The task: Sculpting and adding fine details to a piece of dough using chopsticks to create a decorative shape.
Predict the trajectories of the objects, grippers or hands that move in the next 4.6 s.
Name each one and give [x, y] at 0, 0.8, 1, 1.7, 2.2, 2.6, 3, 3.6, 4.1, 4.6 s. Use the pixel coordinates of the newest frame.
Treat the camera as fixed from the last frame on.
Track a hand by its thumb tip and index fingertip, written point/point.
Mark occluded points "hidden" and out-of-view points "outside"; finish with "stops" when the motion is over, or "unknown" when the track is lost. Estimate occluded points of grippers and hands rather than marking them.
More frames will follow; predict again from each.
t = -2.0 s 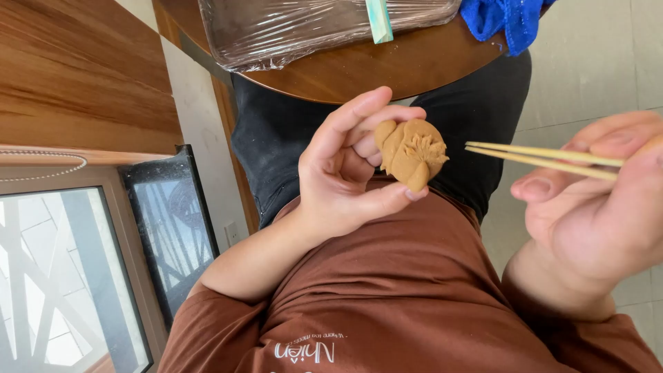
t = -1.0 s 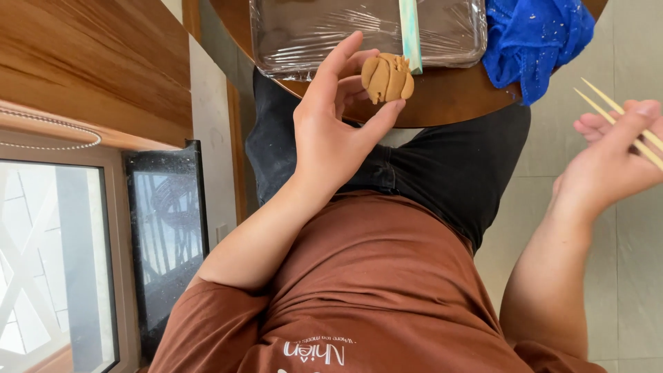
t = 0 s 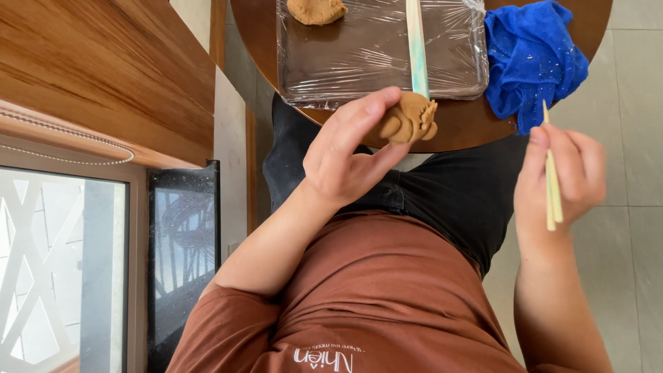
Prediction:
sculpted brown dough figure: [409, 118] [395, 100] [399, 134] [393, 69] [379, 54] [376, 54] [379, 53] [380, 51] [456, 153] [479, 177]
pair of wooden chopsticks: [551, 171] [631, 193] [625, 194] [610, 198] [608, 200] [604, 199] [598, 198] [594, 200] [615, 231] [569, 272]
left hand: [412, 130]/[378, 107] [384, 115]/[390, 66] [384, 160]/[408, 82] [402, 92]/[375, 25] [388, 67]/[359, 25] [388, 65]/[353, 26] [390, 67]/[358, 37] [394, 65]/[362, 47] [454, 186]/[448, 99] [472, 204]/[468, 122]
right hand: [542, 128]/[544, 128] [652, 192]/[635, 180] [646, 190]/[630, 180] [627, 184]/[608, 184] [628, 187]/[608, 187] [622, 184]/[604, 186] [616, 183]/[594, 181] [613, 186]/[593, 186] [646, 255]/[613, 229] [612, 315]/[589, 267]

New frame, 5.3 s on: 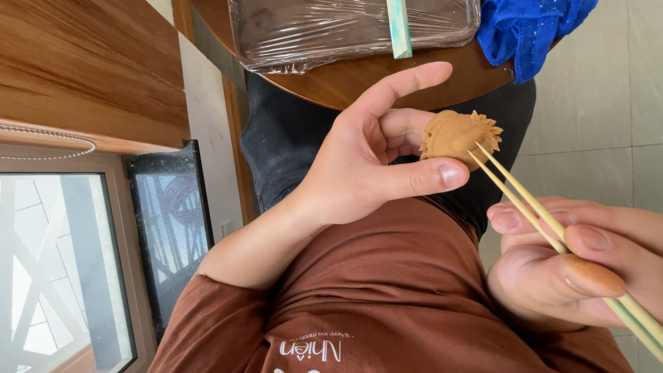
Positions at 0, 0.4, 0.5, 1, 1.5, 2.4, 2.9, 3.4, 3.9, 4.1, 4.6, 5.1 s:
sculpted brown dough figure: [461, 138] [457, 135] [459, 137] [459, 137] [458, 137] [457, 137] [457, 138] [428, 105] [420, 99] stops
pair of wooden chopsticks: [565, 242] [567, 243] [570, 243] [566, 242] [564, 241] [569, 244] [561, 241] [623, 229] [558, 219] [549, 222] [539, 214] [536, 212]
left hand: [456, 174]/[447, 69] [455, 173]/[442, 64] [454, 175]/[444, 66] [454, 173]/[446, 66] [454, 176]/[444, 67] [454, 176]/[445, 67] [454, 177]/[444, 69] [448, 139]/[386, 35] [434, 113]/[379, 47] [435, 111]/[373, 50] stops
right hand: [612, 291]/[586, 235] [616, 290]/[591, 233] [621, 292]/[594, 233] [610, 285]/[588, 232] [610, 288]/[588, 238] [620, 288]/[590, 233] [608, 289]/[584, 237] outside/[641, 204] [589, 246]/[571, 197] [575, 246]/[575, 200] [564, 237]/[554, 197] [561, 233]/[545, 193]

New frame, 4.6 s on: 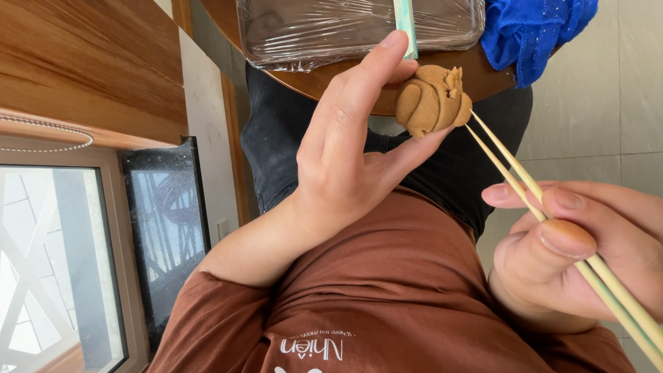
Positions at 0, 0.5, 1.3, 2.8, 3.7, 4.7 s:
sculpted brown dough figure: [434, 100] [432, 102] [432, 103] [452, 127] [465, 138] [464, 140]
pair of wooden chopsticks: [551, 212] [547, 211] [545, 212] [583, 221] [571, 222] [566, 221]
left hand: [449, 110]/[394, 49] [451, 114]/[391, 49] [449, 114]/[390, 51] [457, 150]/[436, 85] [470, 156]/[454, 114] [467, 161]/[452, 121]
right hand: [579, 234]/[564, 197] [575, 231]/[555, 193] [571, 230]/[552, 193] [644, 251]/[601, 208] [633, 250]/[588, 206] [620, 246]/[585, 209]

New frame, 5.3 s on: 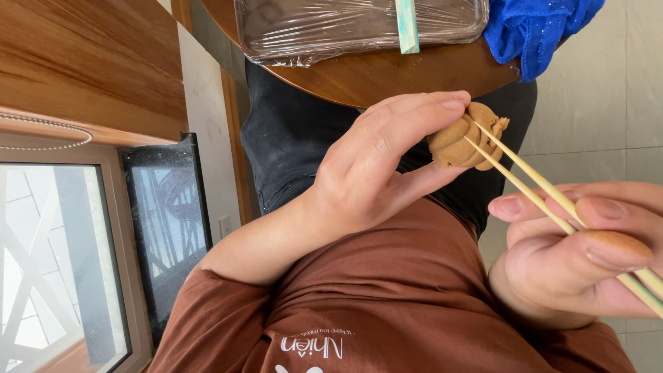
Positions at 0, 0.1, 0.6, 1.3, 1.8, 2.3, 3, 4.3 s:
sculpted brown dough figure: [467, 137] [465, 136] [455, 147] [445, 131] [436, 139] [435, 137] [440, 126] [475, 134]
pair of wooden chopsticks: [576, 222] [574, 221] [616, 211] [629, 209] [627, 208] [622, 207] [623, 201] hidden
left hand: [471, 159]/[455, 112] [469, 158]/[454, 111] [463, 205]/[436, 92] [452, 155]/[438, 93] [439, 199]/[417, 75] [450, 184]/[420, 83] [448, 130]/[445, 106] [480, 147]/[457, 148]
right hand: [635, 251]/[597, 212] [633, 248]/[592, 206] outside/[638, 194] outside/[619, 213] outside/[643, 188] outside/[629, 193] [658, 189]/[582, 231] unknown

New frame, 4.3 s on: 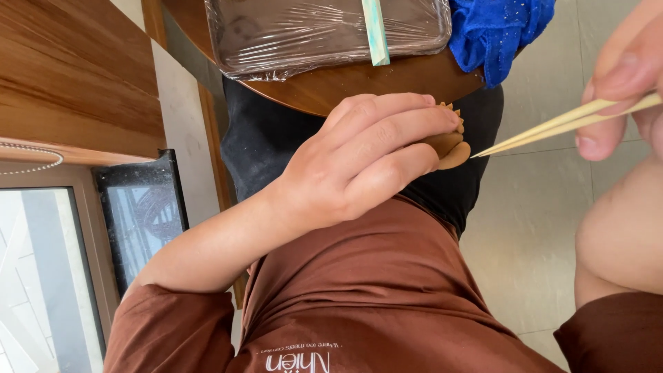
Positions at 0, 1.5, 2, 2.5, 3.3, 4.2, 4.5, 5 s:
sculpted brown dough figure: [445, 140] [448, 150] [448, 151] [448, 152] [448, 152] [448, 154] [426, 153] [411, 153]
pair of wooden chopsticks: hidden [564, 119] [567, 120] [567, 122] [568, 122] hidden hidden [585, 119]
left hand: [450, 151]/[429, 153] [428, 163]/[429, 162] [428, 163]/[430, 165] [432, 165]/[431, 165] [430, 166]/[431, 165] [434, 169]/[429, 167] [440, 176]/[417, 130] [405, 196]/[398, 117]

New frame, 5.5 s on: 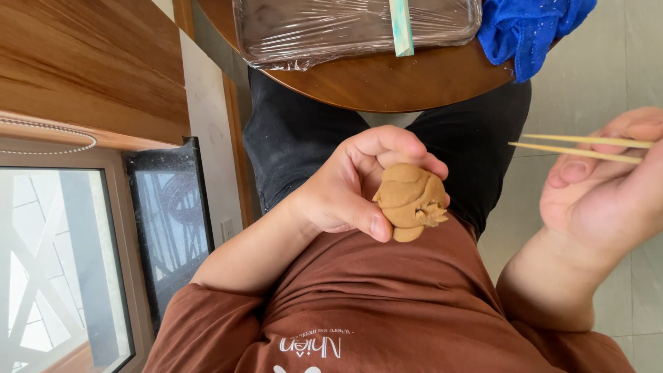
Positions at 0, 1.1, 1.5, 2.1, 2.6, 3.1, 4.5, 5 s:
sculpted brown dough figure: [411, 201] [414, 222] [413, 222] [410, 225] [410, 227] [411, 229] [406, 124] [405, 116]
pair of wooden chopsticks: [616, 149] [539, 241] [533, 238] [543, 243] [540, 243] [547, 249] [618, 81] [529, 224]
left hand: [379, 236]/[418, 149] [375, 250]/[430, 186] [374, 249]/[431, 187] [368, 252]/[430, 189] [367, 251]/[434, 197] [364, 251]/[448, 213] [414, 163]/[392, 100] [406, 149]/[397, 101]
right hand: outside/[626, 137] [642, 286]/[576, 236] [634, 277]/[573, 233] [641, 282]/[579, 239] [641, 283]/[576, 238] [637, 290]/[585, 245] [651, 103]/[631, 89] [566, 251]/[546, 217]

